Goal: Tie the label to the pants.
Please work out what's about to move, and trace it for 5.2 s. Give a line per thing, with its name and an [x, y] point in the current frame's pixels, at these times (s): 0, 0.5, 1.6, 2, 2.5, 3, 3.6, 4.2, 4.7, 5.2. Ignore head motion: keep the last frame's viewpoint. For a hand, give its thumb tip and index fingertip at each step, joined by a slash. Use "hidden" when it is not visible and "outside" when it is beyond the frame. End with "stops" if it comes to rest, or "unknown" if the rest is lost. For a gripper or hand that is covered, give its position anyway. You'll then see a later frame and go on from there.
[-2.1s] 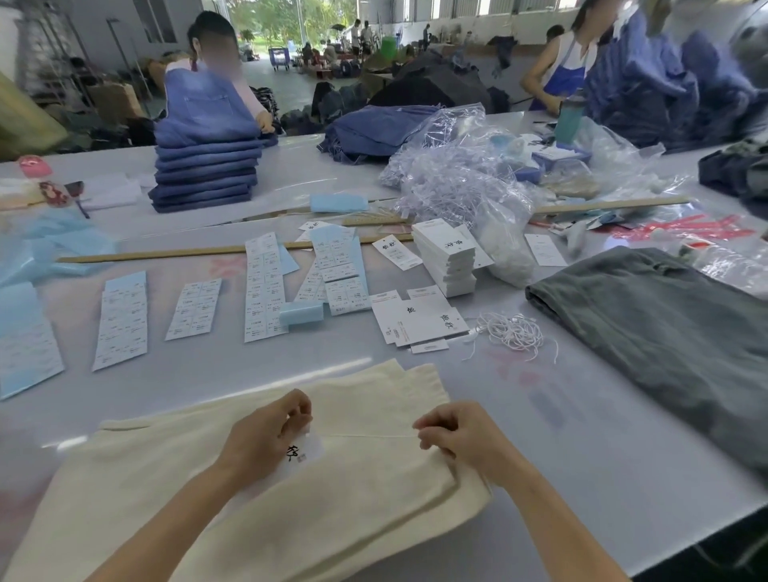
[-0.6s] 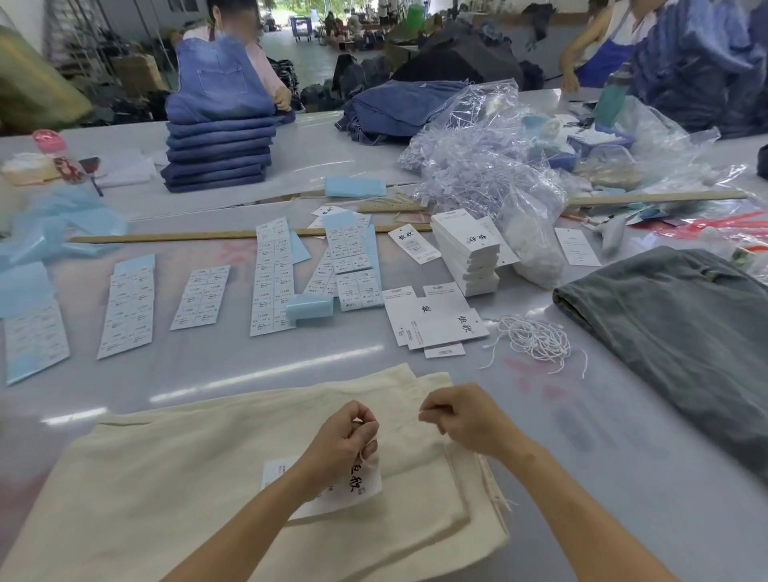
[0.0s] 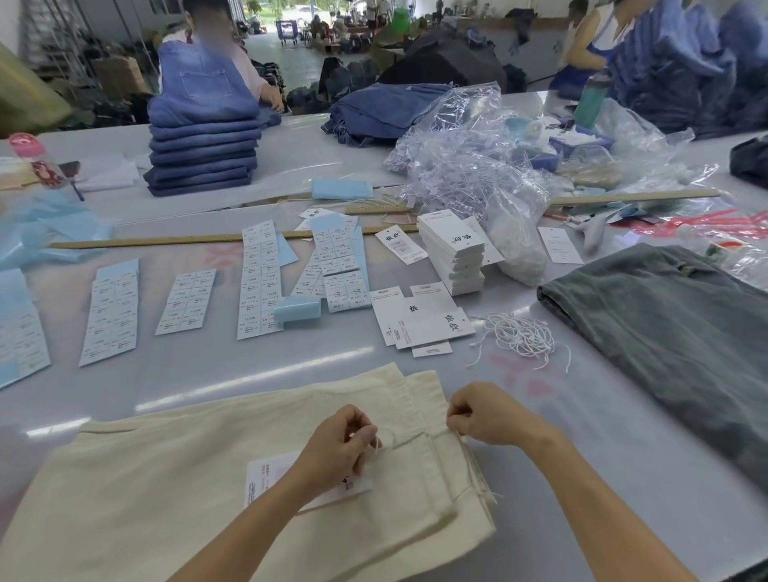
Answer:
white hang tag with string: [310, 480] [309, 479] [324, 472] [340, 469] [337, 465] [347, 460] [333, 462] [347, 479] [341, 493] [322, 477]
left hand: [371, 427]/[367, 437] [356, 419]/[356, 424] [389, 431]/[397, 438] [408, 423]/[413, 424] [371, 390]/[374, 410] [398, 388]/[395, 406] [429, 445]/[417, 462] [428, 430]/[415, 447] [440, 443]/[425, 453] [461, 464]/[446, 474]
right hand: [454, 417]/[449, 421] [371, 432]/[386, 423] [410, 410]/[405, 419] [399, 430]/[402, 400] [392, 417]/[382, 430] [507, 329]/[511, 327] [455, 458]/[449, 439] [467, 473]/[464, 470] [417, 481]/[423, 505] [481, 486]/[468, 483]

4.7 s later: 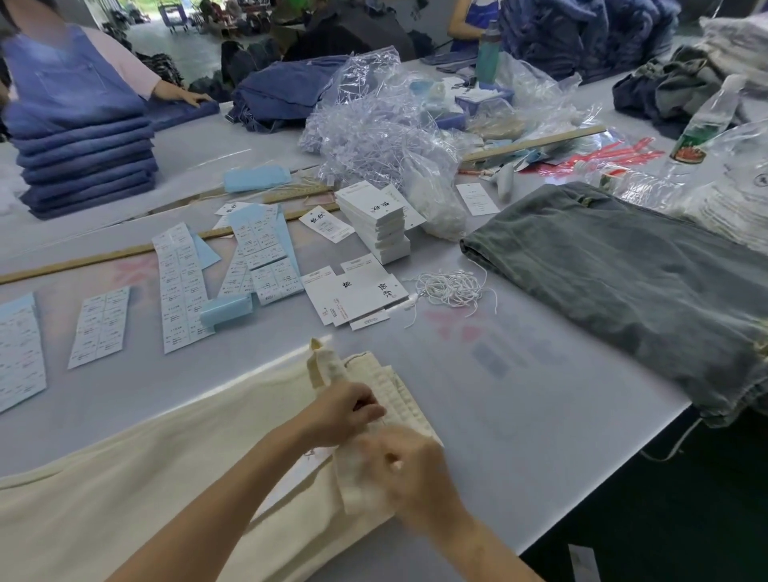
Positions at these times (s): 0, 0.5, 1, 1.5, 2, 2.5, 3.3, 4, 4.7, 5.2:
cream pants: [210, 486] [212, 491] [203, 502] [197, 508] [185, 518] [185, 518] [182, 505] [189, 497] [192, 498] [180, 511]
white hang tag with string: [294, 474] [273, 464] [273, 467] [278, 474] [299, 493] [303, 498] [325, 492] [346, 489] [340, 484] [338, 491]
left hand: [385, 404]/[371, 415] [407, 417]/[396, 430] [403, 441]/[392, 456] [389, 458]/[401, 469] [386, 431]/[415, 441] [355, 375]/[367, 376] [363, 445]/[370, 436] [384, 423]/[397, 413] [400, 425]/[390, 432] [389, 442]/[384, 449]
right hand: [361, 442]/[371, 462] [427, 432]/[415, 432] [419, 443]/[423, 441] [398, 499]/[409, 486] [428, 481]/[433, 489] [401, 458]/[402, 467] [395, 458]/[379, 430] [419, 474]/[399, 444] [427, 475]/[397, 442] [424, 472]/[397, 435]

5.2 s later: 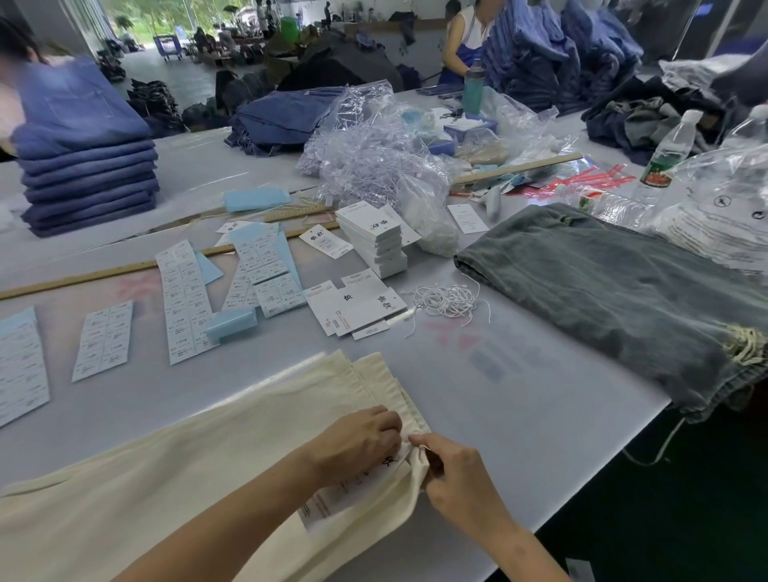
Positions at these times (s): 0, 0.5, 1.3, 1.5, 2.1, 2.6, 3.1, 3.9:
cream pants: [216, 492] [239, 491] stops
white hang tag with string: [348, 490] [406, 383] [434, 397] stops
left hand: [395, 443]/[390, 449] [424, 412]/[428, 420] [440, 442]/[439, 442] [442, 437]/[440, 437] [451, 419]/[447, 419] [449, 429]/[444, 428] [441, 424]/[444, 426] [441, 428]/[442, 428]
right hand: [429, 469]/[402, 435] [406, 456]/[395, 455] [452, 445]/[451, 435] [460, 435]/[462, 431] [459, 424]/[457, 410] [456, 429]/[454, 422] [452, 429]/[452, 422] [445, 433]/[446, 425]

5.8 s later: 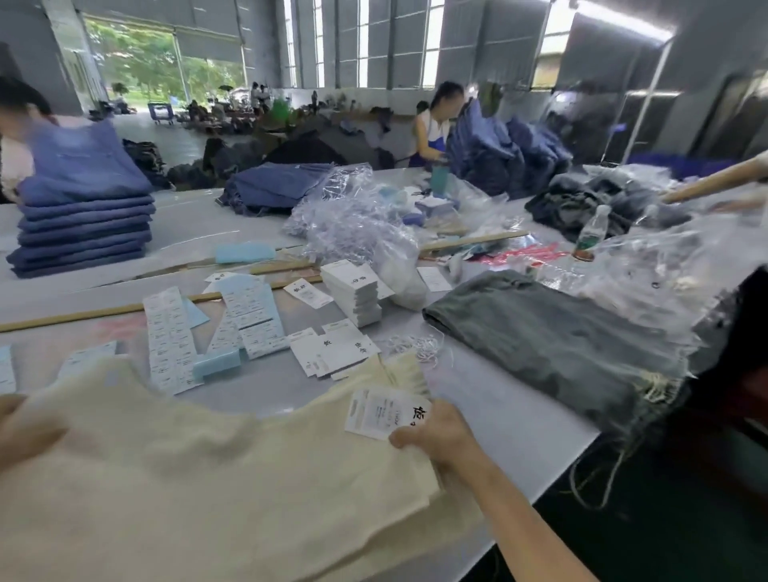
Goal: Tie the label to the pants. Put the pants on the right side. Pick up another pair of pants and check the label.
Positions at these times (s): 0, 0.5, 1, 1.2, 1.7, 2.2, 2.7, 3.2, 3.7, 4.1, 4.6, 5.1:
cream pants: [222, 486] [544, 332] [558, 316] [559, 322] [569, 318] hidden hidden hidden hidden hidden hidden hidden
white hang tag with string: [386, 415] [662, 338] [652, 350] [670, 372] [670, 372] hidden hidden hidden hidden hidden hidden hidden
cream pants: hidden hidden hidden hidden hidden hidden hidden hidden hidden hidden outside [193, 518]
right hand: [393, 445]/[402, 431] [647, 354]/[670, 355] [635, 359]/[698, 338] [594, 342]/[604, 333] [588, 342]/[581, 342] outside unknown

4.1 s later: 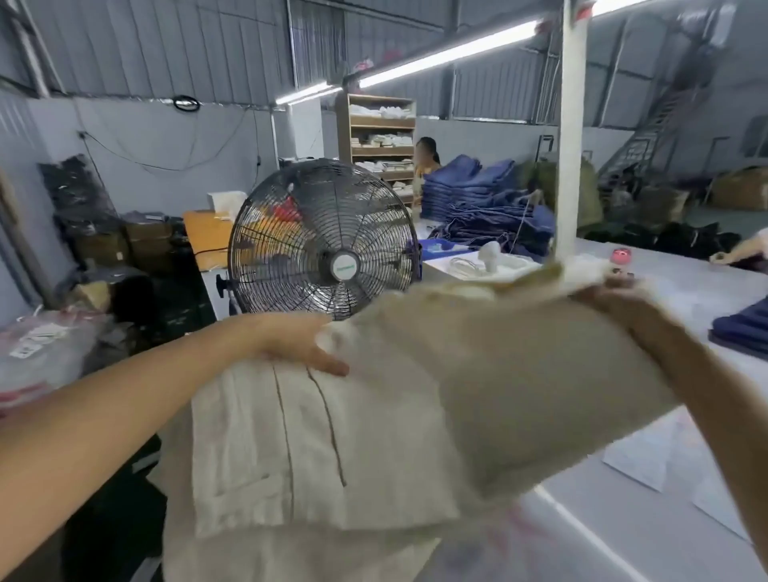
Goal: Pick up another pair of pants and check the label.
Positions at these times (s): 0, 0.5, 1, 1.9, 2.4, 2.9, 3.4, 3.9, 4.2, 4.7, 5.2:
cream pants: [426, 408] [555, 415] outside outside outside outside outside outside outside outside outside
left hand: [352, 371]/[336, 320] [357, 390]/[380, 367] outside/[576, 560] outside outside/[577, 455] unknown
right hand: [575, 297]/[574, 297] outside unknown

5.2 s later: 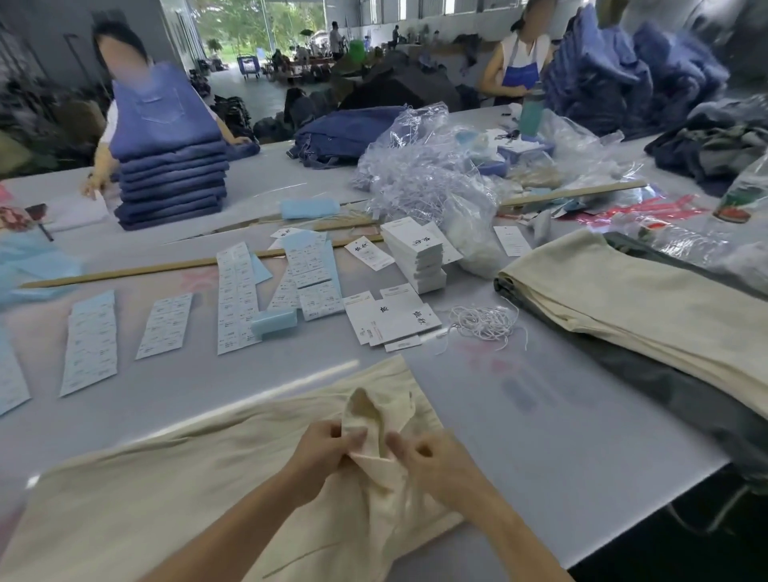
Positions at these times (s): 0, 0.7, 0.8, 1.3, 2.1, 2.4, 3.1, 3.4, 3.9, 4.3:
cream pants: [246, 498] [245, 497] [243, 499] [242, 504] [237, 499] [240, 501] [248, 451] stops
left hand: [373, 432]/[369, 445] [358, 461]/[367, 461] [356, 460]/[368, 459] [355, 469]/[364, 452] [360, 440]/[372, 432] [348, 451]/[350, 419] [119, 473]/[106, 440] [122, 484]/[96, 453] [130, 452]/[110, 468] [126, 438]/[114, 467]
right hand: [381, 438]/[415, 480] [427, 423]/[417, 419] [399, 430]/[396, 438] [385, 444]/[371, 442] [365, 427]/[391, 462] [394, 414]/[402, 381] [327, 374]/[350, 403] [337, 399]/[349, 404] [291, 368]/[298, 372] [295, 372]/[301, 376]

